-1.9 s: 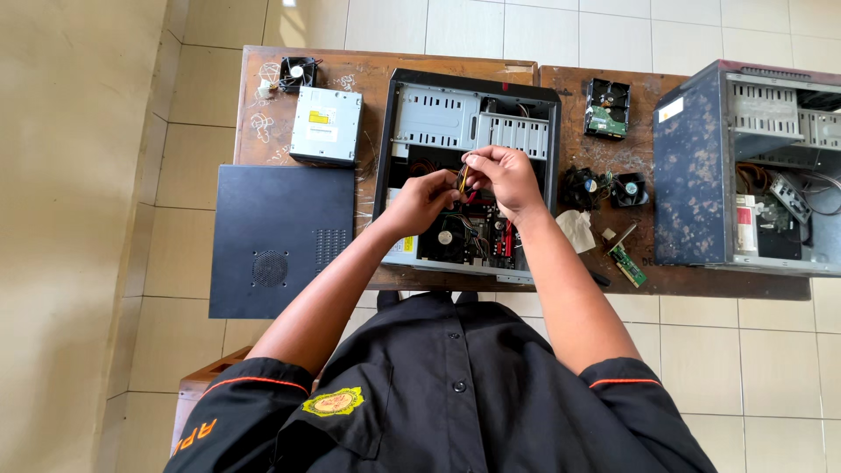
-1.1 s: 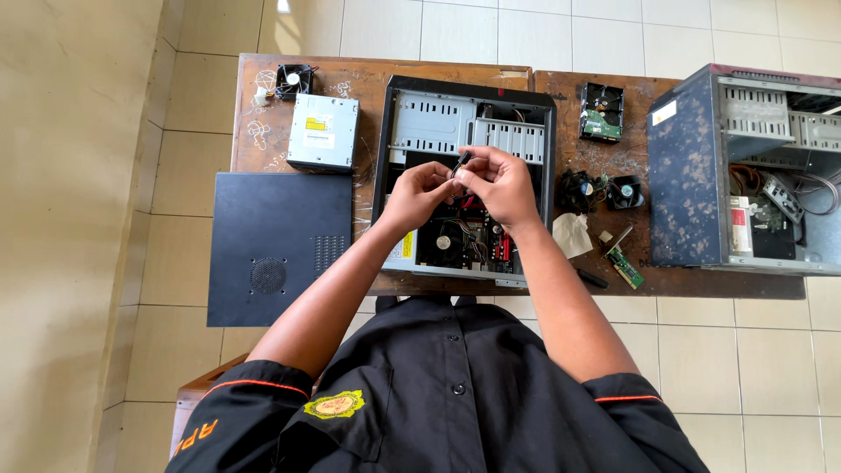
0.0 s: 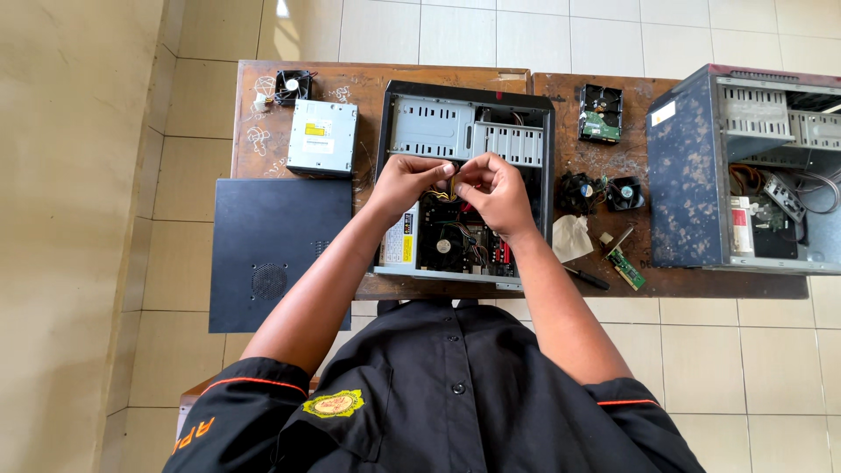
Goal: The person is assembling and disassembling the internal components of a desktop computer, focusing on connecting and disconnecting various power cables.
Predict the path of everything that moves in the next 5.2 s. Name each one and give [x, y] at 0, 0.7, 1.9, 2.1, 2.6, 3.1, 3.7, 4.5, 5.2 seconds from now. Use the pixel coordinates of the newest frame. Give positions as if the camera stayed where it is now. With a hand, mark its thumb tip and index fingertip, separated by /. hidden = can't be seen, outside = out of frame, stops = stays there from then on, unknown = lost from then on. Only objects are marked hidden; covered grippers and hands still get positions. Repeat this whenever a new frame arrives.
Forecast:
left hand: [453, 167]/[454, 161] [451, 163]/[446, 157] [444, 168]/[442, 162] [444, 169]/[442, 164] [443, 167]/[445, 164] [457, 184]/[462, 174] [454, 185]/[459, 176] [443, 184]/[446, 176] [430, 175]/[432, 167]
right hand: [452, 186]/[463, 171] [449, 185]/[451, 176] [449, 186]/[446, 184] [448, 188]/[448, 187] [454, 185]/[455, 186] [467, 190]/[474, 170] [457, 186]/[461, 176] [478, 207]/[478, 190] [476, 218]/[473, 211]

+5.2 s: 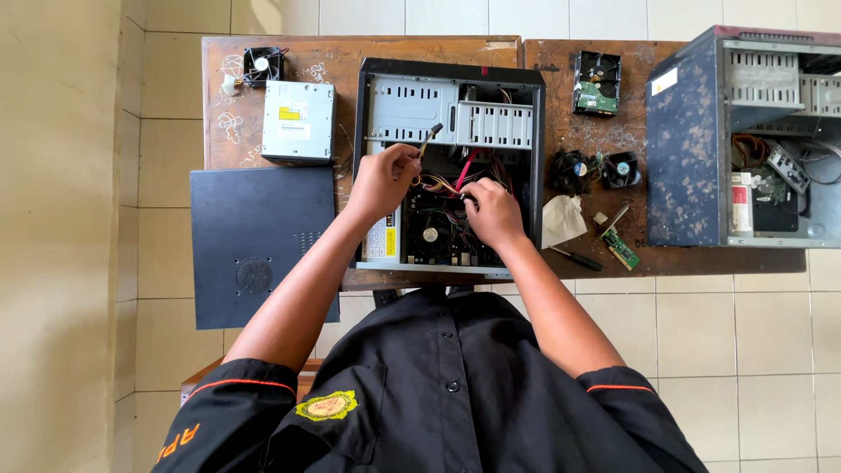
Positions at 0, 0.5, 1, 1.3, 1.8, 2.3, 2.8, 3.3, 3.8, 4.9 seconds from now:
bundle of multicolored power cables with black connectors: [440, 183] [449, 179] [471, 176] [468, 178] [480, 178] [482, 185] [455, 176] [453, 179] [456, 179] [450, 173]
left hand: [414, 160]/[417, 151] [431, 173]/[445, 164] [447, 174]/[450, 168] [438, 169]/[444, 162] [454, 181]/[460, 155] [479, 181]/[479, 180] [430, 160]/[431, 148] [445, 167]/[444, 160] [453, 186]/[453, 173] [447, 175]/[441, 165]
right hand: [466, 202]/[463, 195] [474, 181]/[469, 175] [512, 164]/[497, 155] [495, 201]/[494, 177] [508, 177]/[522, 169] [514, 163]/[504, 167] [479, 191]/[487, 174] [465, 178]/[470, 177] [463, 180]/[461, 169] [449, 203]/[474, 173]

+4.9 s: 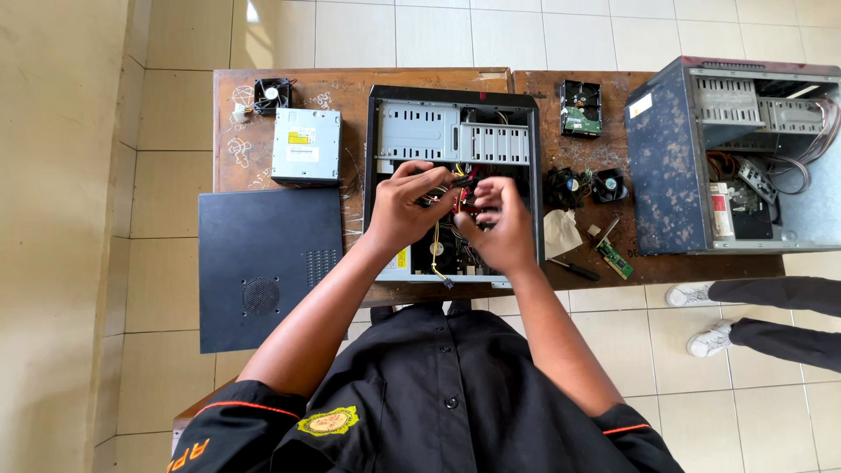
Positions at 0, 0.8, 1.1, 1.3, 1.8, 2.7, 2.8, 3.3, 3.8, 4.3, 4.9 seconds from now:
bundle of multicolored power cables with black connectors: [461, 187] [457, 196] [460, 196] [460, 195] [459, 193] [464, 193] [469, 194] [483, 200] [454, 194] [453, 201] [459, 208]
left hand: [458, 189]/[454, 179] [454, 198]/[453, 186] [456, 197]/[456, 185] [456, 196]/[456, 184] [456, 197]/[457, 192] [446, 196]/[449, 179] [450, 200]/[454, 172] [476, 206]/[479, 199] [449, 187]/[450, 182] [436, 202]/[438, 194] [456, 222]/[461, 209]
right hand: [459, 216]/[481, 188] [470, 202]/[479, 203] [472, 201]/[480, 185] [470, 200]/[473, 180] [463, 204]/[472, 185] [490, 191]/[496, 173] [493, 188]/[499, 173] [501, 188]/[506, 184] [472, 238]/[466, 226] [459, 293]/[445, 275] [470, 215]/[466, 206]

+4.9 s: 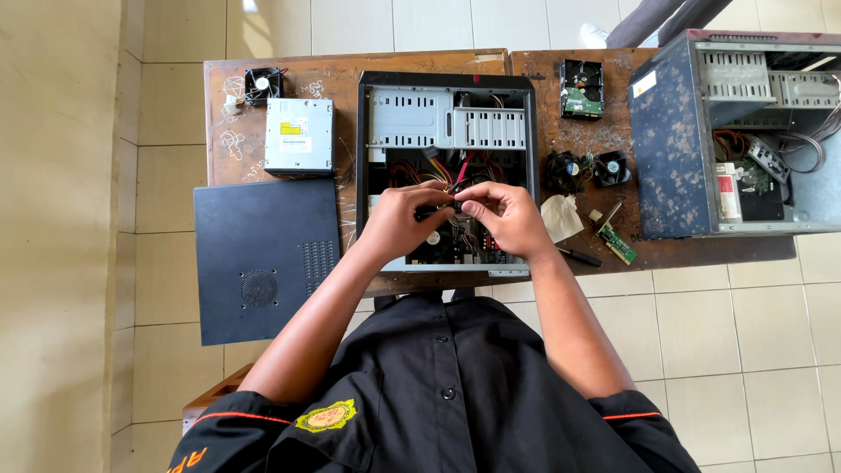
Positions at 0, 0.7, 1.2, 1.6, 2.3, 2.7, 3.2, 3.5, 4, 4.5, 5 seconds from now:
bundle of multicolored power cables with black connectors: [451, 196] [458, 196] [466, 197] [466, 195] [448, 185] [453, 190] [459, 194] [445, 187] [438, 186] [428, 185] [424, 189]
left hand: [448, 210]/[453, 197] [453, 198]/[459, 192] [463, 202]/[470, 193] [446, 206]/[451, 194] [436, 192]/[440, 183] [440, 199]/[447, 191] [446, 202]/[453, 195] [433, 192]/[432, 183] [417, 179]/[417, 172] [413, 178]/[409, 172] [405, 189]/[395, 188]
right hand: [463, 203]/[458, 194] [464, 207]/[459, 192] [473, 205]/[470, 193] [487, 195]/[482, 183] [443, 199]/[449, 183] [448, 197]/[452, 186] [454, 199]/[485, 175] [466, 200]/[475, 165] [464, 190]/[460, 186] [445, 200]/[444, 185] [447, 188]/[443, 175]

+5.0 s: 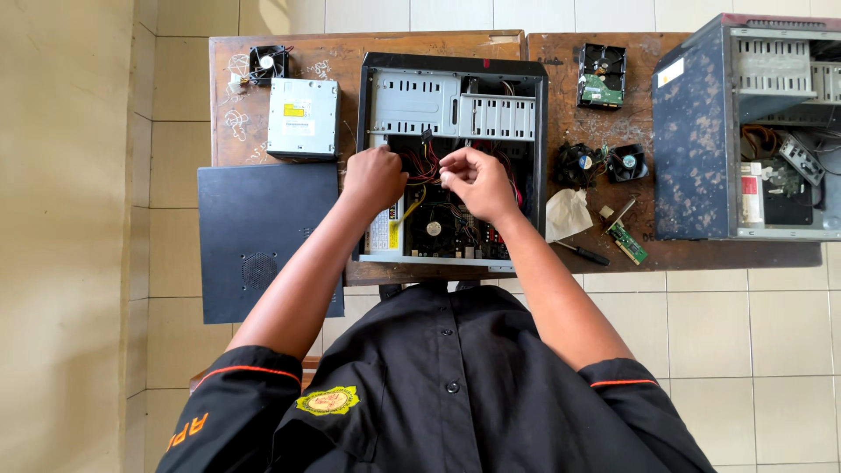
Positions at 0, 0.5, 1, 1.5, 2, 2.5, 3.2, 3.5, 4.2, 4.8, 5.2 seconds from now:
bundle of multicolored power cables with black connectors: [423, 176] [437, 174] [449, 170] [477, 161] [480, 157] [461, 165] [461, 170] [457, 174] [460, 177] [467, 166] [468, 166]
left hand: [404, 175]/[394, 174] [419, 158]/[407, 169] [438, 147]/[434, 169] [450, 190]/[450, 183] [458, 182]/[459, 164] [451, 169]/[457, 151] [457, 173]/[458, 156] [458, 172]/[460, 155] [457, 173]/[462, 158] [472, 184]/[470, 156] [463, 169]/[467, 150]
right hand: [445, 176]/[442, 163] [458, 185]/[456, 171] [473, 158]/[473, 145] [516, 134]/[518, 124] [525, 139]/[528, 126] [473, 169]/[479, 152] [464, 174]/[471, 156] [457, 181]/[467, 165] [460, 182]/[471, 170] [467, 175]/[478, 165] [464, 177]/[474, 154]

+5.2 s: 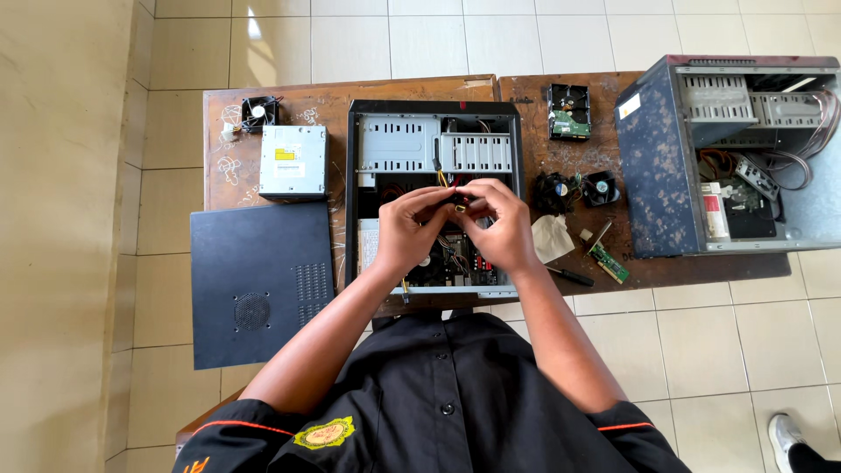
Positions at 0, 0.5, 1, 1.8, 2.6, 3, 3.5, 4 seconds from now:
bundle of multicolored power cables with black connectors: [455, 201] [453, 204] [453, 210] [446, 215] [442, 215] [435, 212] [430, 201] [446, 204]
left hand: [450, 205]/[452, 187] [433, 182]/[425, 173] [443, 197]/[437, 180] [447, 213]/[444, 198] [450, 224]/[442, 202] [433, 208]/[426, 192] [420, 193]/[415, 180] [426, 203]/[431, 188]
right hand: [452, 212]/[459, 190] [467, 206]/[470, 194] [474, 211]/[474, 192] [454, 216]/[455, 202] [445, 215]/[449, 204] [455, 213]/[457, 200] [431, 256]/[428, 224] [463, 197]/[468, 180]

